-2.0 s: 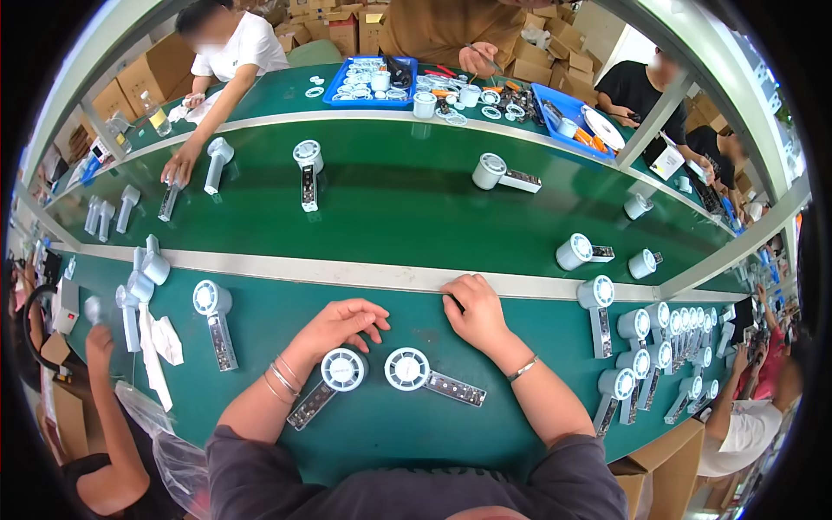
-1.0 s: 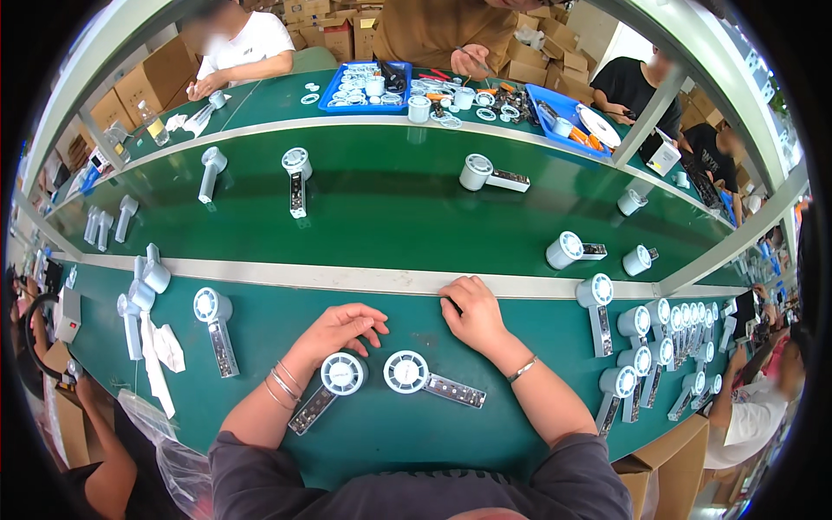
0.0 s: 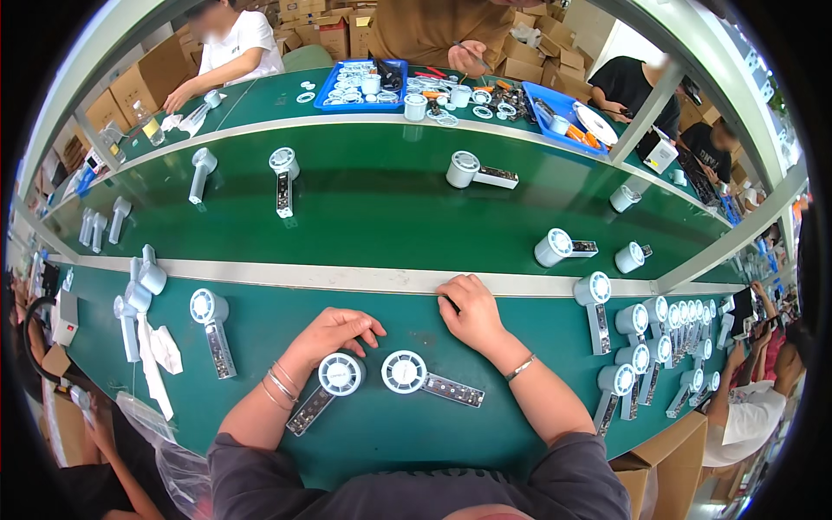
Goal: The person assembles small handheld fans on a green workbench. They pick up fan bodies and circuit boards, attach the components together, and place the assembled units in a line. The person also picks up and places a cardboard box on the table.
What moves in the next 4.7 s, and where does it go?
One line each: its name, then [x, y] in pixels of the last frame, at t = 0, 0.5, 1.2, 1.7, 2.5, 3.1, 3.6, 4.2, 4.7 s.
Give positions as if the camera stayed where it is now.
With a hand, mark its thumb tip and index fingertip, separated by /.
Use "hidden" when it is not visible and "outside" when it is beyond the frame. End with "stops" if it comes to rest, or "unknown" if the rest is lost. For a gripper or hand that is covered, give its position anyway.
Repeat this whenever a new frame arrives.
light blue handheld fan with exposed circuit board: [330, 387] [330, 387] [330, 387] [330, 387] [330, 387] [330, 387] [330, 387] [344, 377] [460, 357]
light blue handheld fan with exposed circuit board: [425, 380] [425, 380] [425, 380] [425, 380] [425, 380] [425, 380] [425, 380] [495, 328] [497, 329]
light blue handheld fan with exposed circuit board: [477, 173] [477, 173] [468, 170] [502, 312] [542, 344] stops
left hand: [368, 318]/[375, 337] [370, 319]/[381, 324] stops

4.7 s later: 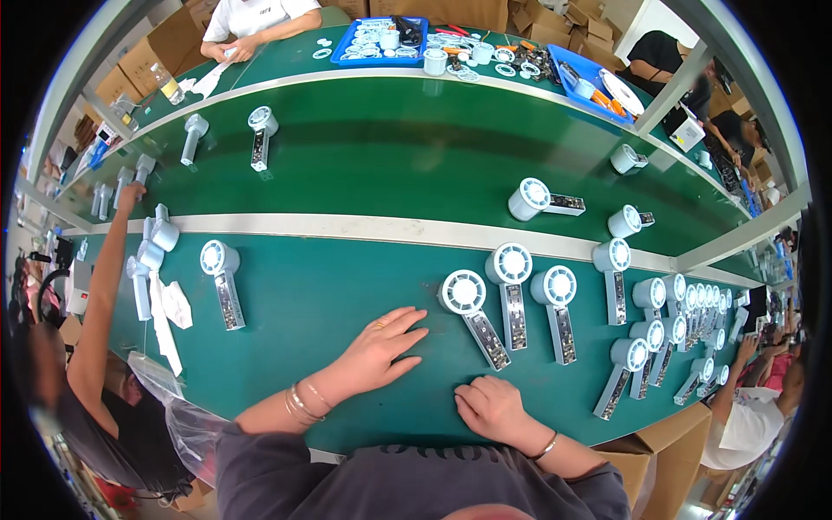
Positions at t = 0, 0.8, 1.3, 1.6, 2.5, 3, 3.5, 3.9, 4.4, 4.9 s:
light blue handheld fan with exposed circuit board: [222, 276] [222, 276] [227, 276] [313, 265] [321, 266] [291, 290] [465, 363] [505, 411] [539, 438] [530, 426]
light blue handheld fan with exposed circuit board: [543, 201] [537, 196] [536, 170] [406, 336] [412, 327] [404, 318] [404, 318] [404, 318] [397, 313] [398, 312]
left hand: [421, 357]/[426, 323] [221, 296]/[203, 285] [242, 279]/[239, 277] [320, 272]/[317, 268] [332, 273]/[327, 268] [325, 307]/[301, 285] [463, 411]/[459, 364] [378, 313]/[362, 280] [387, 303]/[380, 272] [387, 301]/[382, 271]
right hand: [464, 398]/[464, 391] [555, 219]/[552, 186] [539, 218]/[543, 201] [413, 372]/[417, 348] [409, 364]/[422, 329] [403, 375]/[419, 322] [452, 417]/[477, 359] [504, 450]/[514, 420] [532, 459]/[546, 428] [523, 456]/[535, 426]

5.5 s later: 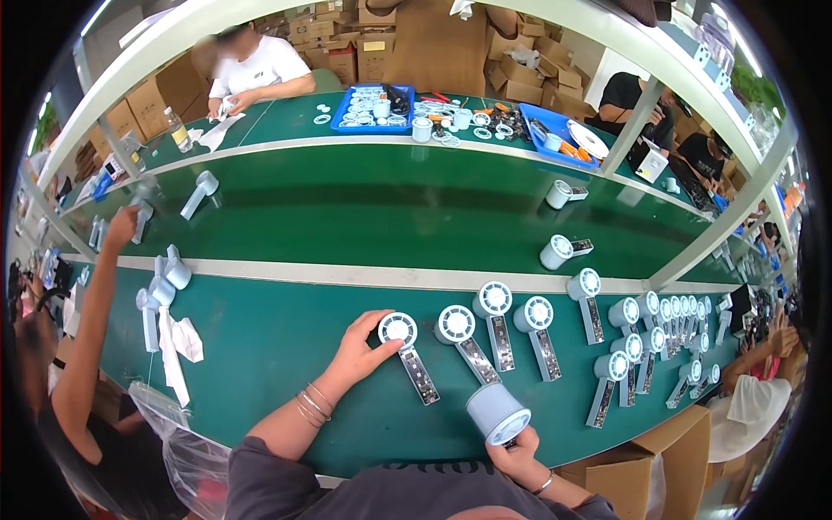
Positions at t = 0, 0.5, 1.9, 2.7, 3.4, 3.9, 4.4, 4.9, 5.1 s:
light blue handheld fan with exposed circuit board: [501, 419] [486, 430] stops
right hand: [484, 439]/[491, 422] [469, 450]/[482, 426] [475, 443]/[485, 418] [472, 445]/[482, 423] stops

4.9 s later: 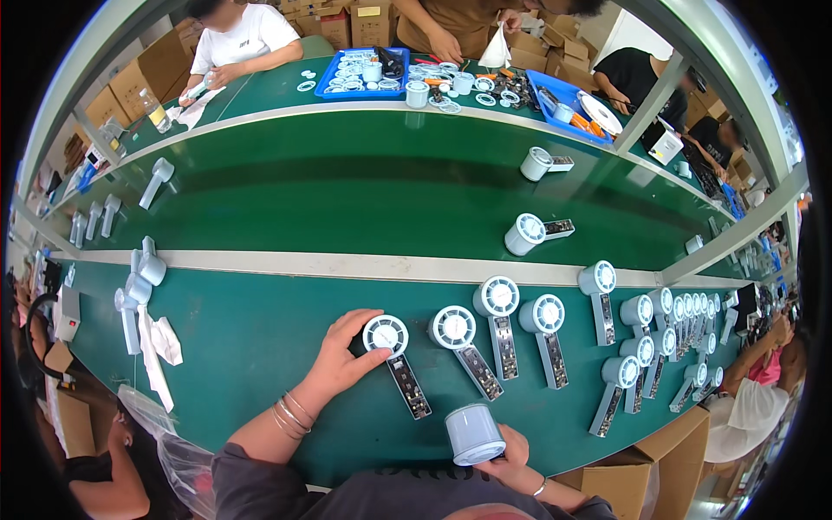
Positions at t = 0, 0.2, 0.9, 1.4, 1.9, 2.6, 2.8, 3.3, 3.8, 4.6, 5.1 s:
light blue handheld fan with exposed circuit board: [477, 437] [477, 437] [476, 438] [515, 470] hidden [598, 463] [627, 448] [653, 423] [615, 376] [375, 301] [385, 142]
left hand: [388, 354]/[381, 317] [388, 354]/[381, 317] [388, 353]/[381, 317] [383, 346]/[377, 313] [378, 335]/[375, 305] [370, 333]/[368, 303] [373, 333]/[370, 302] [371, 335]/[368, 303] [382, 343]/[378, 310] [388, 346]/[381, 312] [390, 352]/[384, 315]
right hand: [466, 456]/[480, 426] [466, 456]/[481, 426] [466, 457]/[480, 428] [520, 495]/[528, 472] [582, 509]/[592, 476] [560, 505]/[577, 483] [597, 474]/[614, 445] [610, 473]/[609, 462] [603, 437]/[593, 379] [420, 207]/[418, 230] [382, 156]/[394, 166]

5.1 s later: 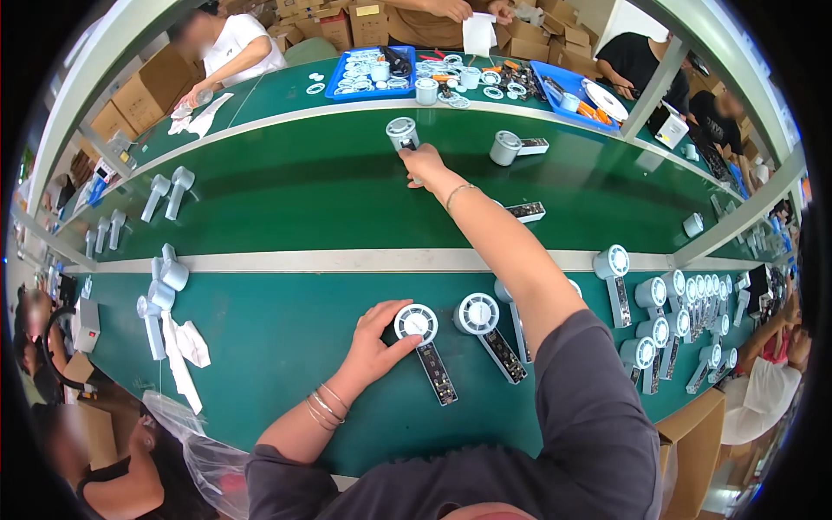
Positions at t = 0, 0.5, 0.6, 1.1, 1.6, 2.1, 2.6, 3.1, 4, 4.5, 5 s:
light blue handheld fan with exposed circuit board: [406, 142] [352, 154] stops
light blue handheld fan with exposed circuit board: [517, 213] [517, 213] [517, 213] [476, 215] [315, 338] [340, 388] [340, 388] [340, 388] [340, 388] [340, 388] [315, 374]
light blue handheld fan with exposed circuit board: [516, 148] [516, 148] [516, 148] [500, 150] [533, 179] [599, 274] [605, 286] [600, 290] [600, 291] [626, 291] [470, 364]
left hand: [416, 341]/[408, 306] [409, 290]/[406, 263] [434, 265]/[428, 229] [466, 232]/[461, 197] [294, 357]/[306, 316] [359, 210]/[347, 178] [406, 188]/[388, 161] [400, 189]/[380, 161] [388, 188]/[363, 152] [338, 297]/[331, 263] [372, 403]/[352, 376]
right hand: [395, 154]/[407, 163] [515, 151]/[516, 149] [532, 157]/[531, 149] [512, 155]/[514, 144] [538, 210]/[544, 208] [589, 299]/[595, 295] [593, 312]/[602, 302] [589, 314]/[600, 302] [590, 315]/[602, 301] [608, 318]/[620, 305] [481, 395]/[472, 375]

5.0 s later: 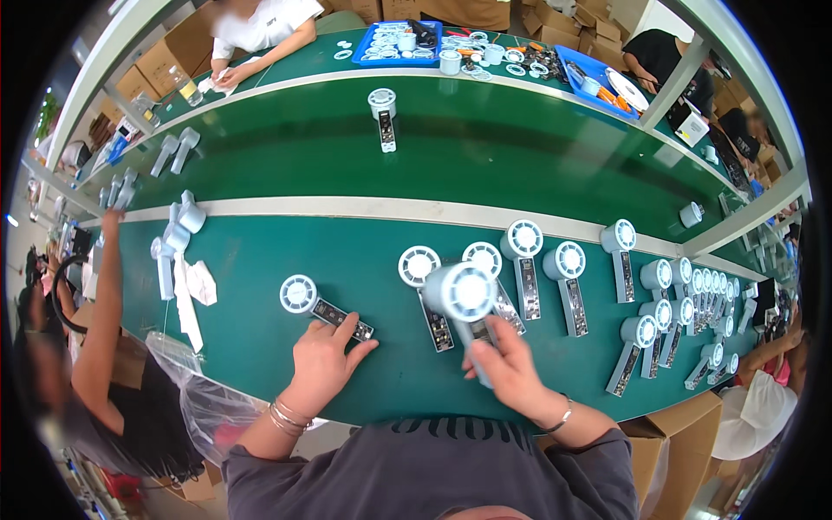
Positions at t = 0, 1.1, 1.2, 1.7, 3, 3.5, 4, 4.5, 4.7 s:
light blue handheld fan with exposed circuit board: [317, 305] [305, 251] [303, 259] [316, 262] stops
light blue handheld fan with exposed circuit board: [469, 309] [372, 269] stops
left hand: [370, 346]/[353, 317] [321, 265]/[321, 255] [315, 274]/[319, 263] [326, 279]/[327, 266] [325, 279]/[325, 271] [331, 281]/[326, 269] [324, 286]/[324, 269] stops
right hand: [478, 344]/[471, 325] [377, 289]/[381, 271] stops

